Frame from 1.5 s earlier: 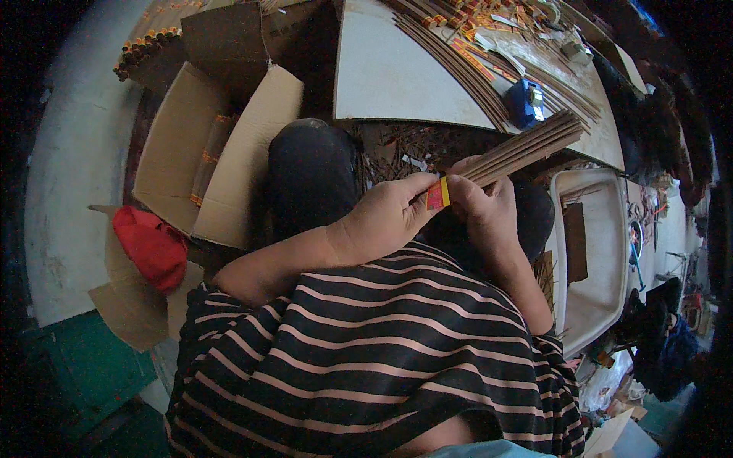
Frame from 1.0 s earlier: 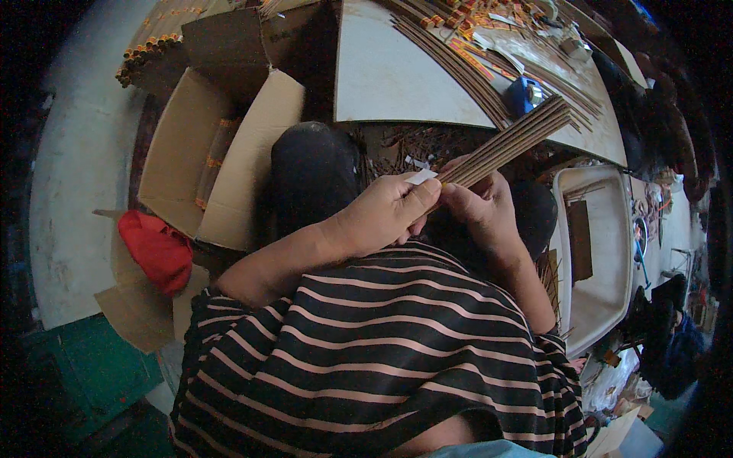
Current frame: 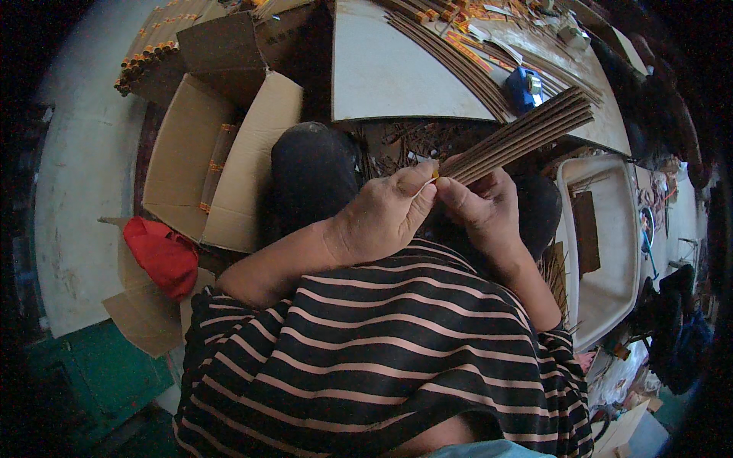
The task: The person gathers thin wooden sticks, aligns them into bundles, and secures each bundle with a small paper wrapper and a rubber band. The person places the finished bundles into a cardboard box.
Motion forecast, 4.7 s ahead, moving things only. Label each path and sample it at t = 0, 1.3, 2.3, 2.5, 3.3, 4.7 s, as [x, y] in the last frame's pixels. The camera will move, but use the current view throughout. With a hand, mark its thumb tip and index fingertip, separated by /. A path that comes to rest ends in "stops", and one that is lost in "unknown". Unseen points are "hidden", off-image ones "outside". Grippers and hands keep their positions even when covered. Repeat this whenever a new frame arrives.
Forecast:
bundle of thin wooden sticks: [458, 169] [453, 147] [449, 156] [450, 159] [473, 152] [421, 70]
red and yellow paper wrapper: [435, 176] [438, 158] [433, 171] [434, 173] [447, 163] [426, 91]
left hand: [433, 195]/[437, 163] [420, 177]/[426, 136] [433, 182]/[438, 180] [436, 177]/[444, 189] [454, 175]/[453, 167] [410, 81]/[438, 97]
right hand: [444, 180]/[444, 167] [437, 162]/[442, 152] [444, 183]/[442, 153] [444, 184]/[442, 150] [509, 86]/[506, 118] [385, 203]/[378, 184]

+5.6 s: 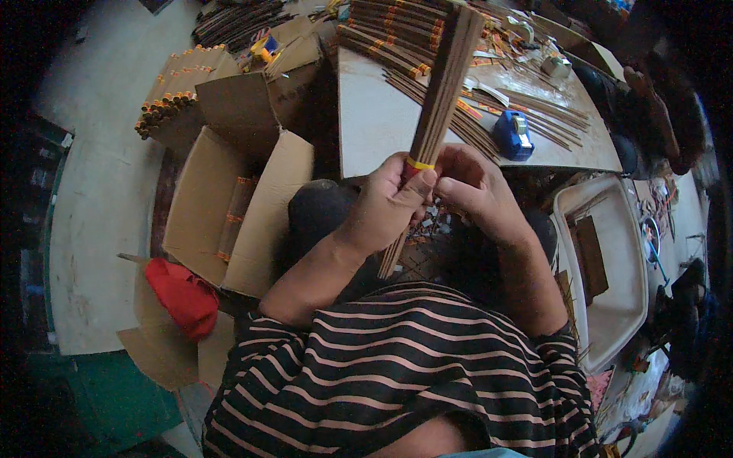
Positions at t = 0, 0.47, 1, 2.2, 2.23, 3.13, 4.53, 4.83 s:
bundle of thin wooden sticks: [424, 155] [439, 174] [447, 187] [464, 153] [464, 151] [509, 111] [509, 113] [499, 100]
red and yellow paper wrapper: [417, 171] [427, 191] [437, 212] [459, 168] [461, 165] [513, 106] [517, 109] [507, 100]
piece of clear tape: hidden hidden hidden hidden hidden hidden [504, 185] [537, 161]
left hand: [430, 174]/[431, 173] [440, 203]/[438, 192] [431, 191]/[452, 211] [458, 160]/[463, 180] [461, 156]/[465, 175] [521, 104]/[516, 116] [524, 106]/[517, 118] [508, 89]/[505, 104]
right hand: [433, 185]/[429, 161] [437, 195]/[434, 179] [447, 209]/[440, 194] [464, 176]/[463, 165] [466, 172]/[466, 163] [520, 142]/[521, 150] [509, 188]/[509, 194] [545, 158]/[545, 164]

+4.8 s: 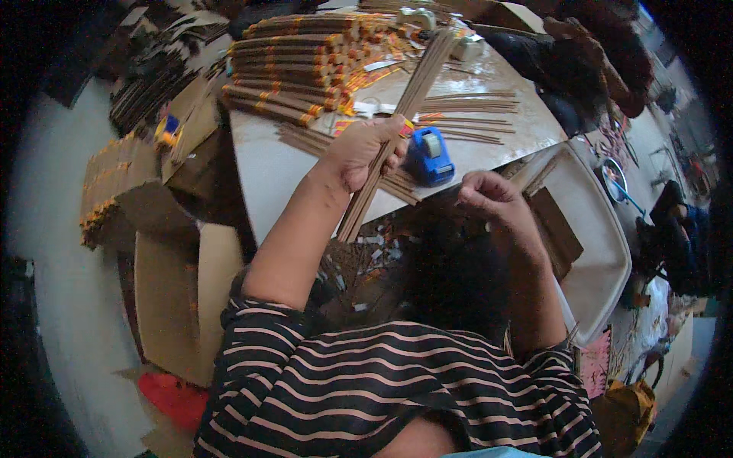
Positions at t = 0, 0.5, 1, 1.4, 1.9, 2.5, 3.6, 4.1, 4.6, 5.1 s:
bundle of thin wooden sticks: [395, 132] [348, 235] [341, 258] [349, 265] [350, 267] [370, 287] [366, 278] [377, 274] [395, 260] [390, 263]
red and yellow paper wrapper: [404, 128] [354, 236] [346, 263] [351, 270] [351, 279] [367, 307] [369, 295] [383, 287] [378, 284] [372, 281]
piece of clear tape: [455, 197] [366, 247] [351, 266] hidden hidden hidden hidden hidden hidden hidden
left hand: [402, 114]/[404, 133] [337, 223]/[365, 229] [329, 250]/[350, 268] [334, 258]/[359, 276] [318, 276]/[370, 255] [332, 295]/[391, 305] [342, 297]/[380, 296] [355, 283]/[388, 284] [360, 278]/[395, 299] [333, 289]/[397, 290]
right hand: [464, 192]/[466, 196] [373, 251]/[386, 251] [353, 269]/[368, 263] [358, 282]/[365, 259] [356, 284]/[370, 239] [384, 317]/[344, 264] [392, 292]/[360, 251] [374, 296]/[363, 250] [376, 279]/[378, 243] [357, 285]/[370, 251]

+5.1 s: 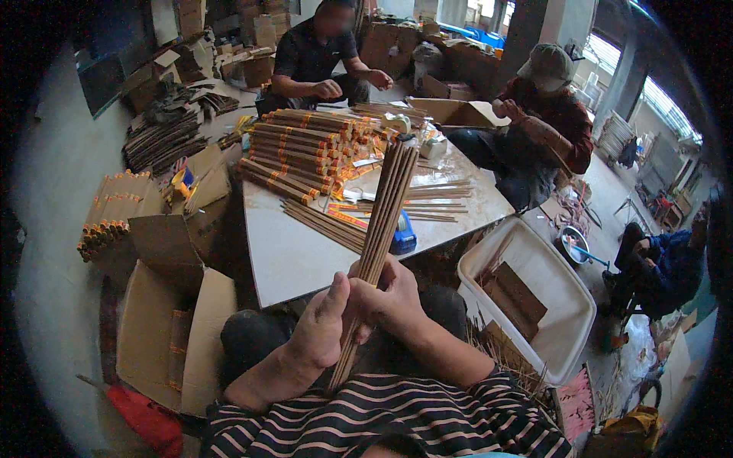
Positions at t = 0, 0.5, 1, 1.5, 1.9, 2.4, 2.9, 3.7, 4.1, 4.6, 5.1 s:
bundle of thin wooden sticks: [369, 269] [356, 266] [264, 207] [275, 218] [284, 277] [282, 281] [278, 251] [289, 231] [281, 233] [272, 246] [275, 244]
red and yellow paper wrapper: [357, 282] [354, 281] [323, 265] [299, 252] [305, 295] [311, 302] hidden hidden hidden [299, 266] [302, 267]
left hand: [335, 273]/[373, 289] [328, 261]/[370, 275] [295, 211]/[287, 216] [282, 196]/[279, 205] [230, 191]/[244, 207] [246, 199]/[253, 230] [270, 184]/[263, 194] [304, 180]/[299, 191] [283, 171]/[275, 185] [244, 172]/[245, 194] [255, 172]/[250, 189]
right hand: [347, 284]/[355, 269] [366, 276]/[346, 263] [351, 266]/[346, 264] [286, 268]/[296, 245] [293, 314]/[307, 317] [279, 310]/[297, 305] [276, 283]/[290, 275] [280, 250]/[278, 231] [269, 253]/[273, 217] [274, 281]/[290, 279] [277, 269]/[288, 267]

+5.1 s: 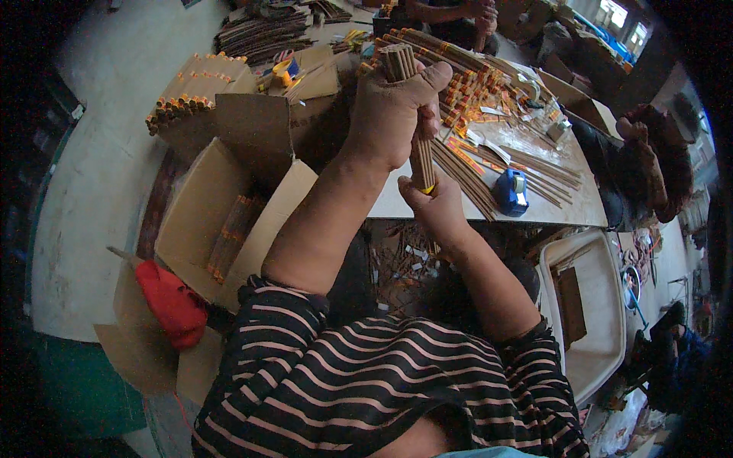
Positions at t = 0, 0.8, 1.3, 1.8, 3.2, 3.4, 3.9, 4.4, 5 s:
bundle of thin wooden sticks: [420, 155] [428, 165] [423, 247] [383, 333] [461, 251] [458, 256] [359, 281] [374, 259] [372, 264]
red and yellow paper wrapper: [427, 190] [422, 187] [396, 257] [357, 350] hidden hidden [340, 310] [352, 285] [350, 292]
red and yellow paper wrapper: hidden hidden hidden hidden hidden hidden [468, 156] [459, 151] [449, 152]
left hand: [446, 67]/[425, 83] [498, 115]/[469, 123] [490, 233]/[481, 219] [467, 319]/[467, 296] [532, 211]/[499, 208] [528, 233]/[504, 232] [412, 248]/[392, 246] [414, 242]/[400, 242] [415, 244]/[398, 242]
right hand: [399, 182]/[410, 184] [393, 184]/[399, 182] [473, 218]/[482, 185] [473, 269]/[468, 270] [423, 254]/[436, 225] [413, 263]/[424, 227] [478, 193]/[479, 190] [469, 170]/[471, 163] [458, 155]/[463, 169]

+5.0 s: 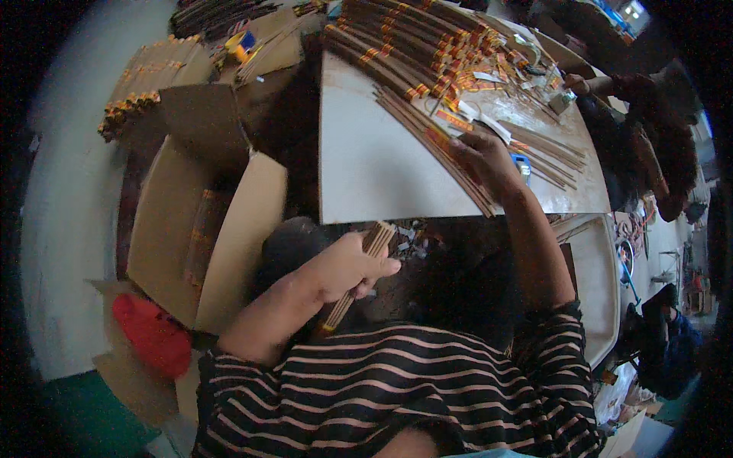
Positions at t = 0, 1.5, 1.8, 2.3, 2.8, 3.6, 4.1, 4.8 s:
bundle of thin wooden sticks: [349, 292] [380, 347] [393, 356] [396, 361] [401, 359] [415, 359] [420, 367] [420, 380]
red and yellow paper wrapper: [328, 329] [358, 373] hidden hidden hidden hidden hidden hidden
red and yellow paper wrapper: [441, 139] [448, 314] [456, 320] [464, 324] [466, 328] [469, 319] [476, 341] [482, 373]
left hand: [400, 264]/[379, 263] [442, 324]/[437, 293] [450, 317]/[449, 312] [444, 303]/[448, 324] [450, 311]/[449, 329] [470, 323]/[453, 317] [480, 334]/[468, 344] [475, 341]/[472, 359]
right hand: [452, 142]/[457, 158] [445, 309]/[451, 308] [453, 315]/[457, 316] [456, 318]/[465, 322] [453, 324]/[464, 312] [472, 326]/[471, 312] [481, 347]/[471, 326] [487, 357]/[482, 345]

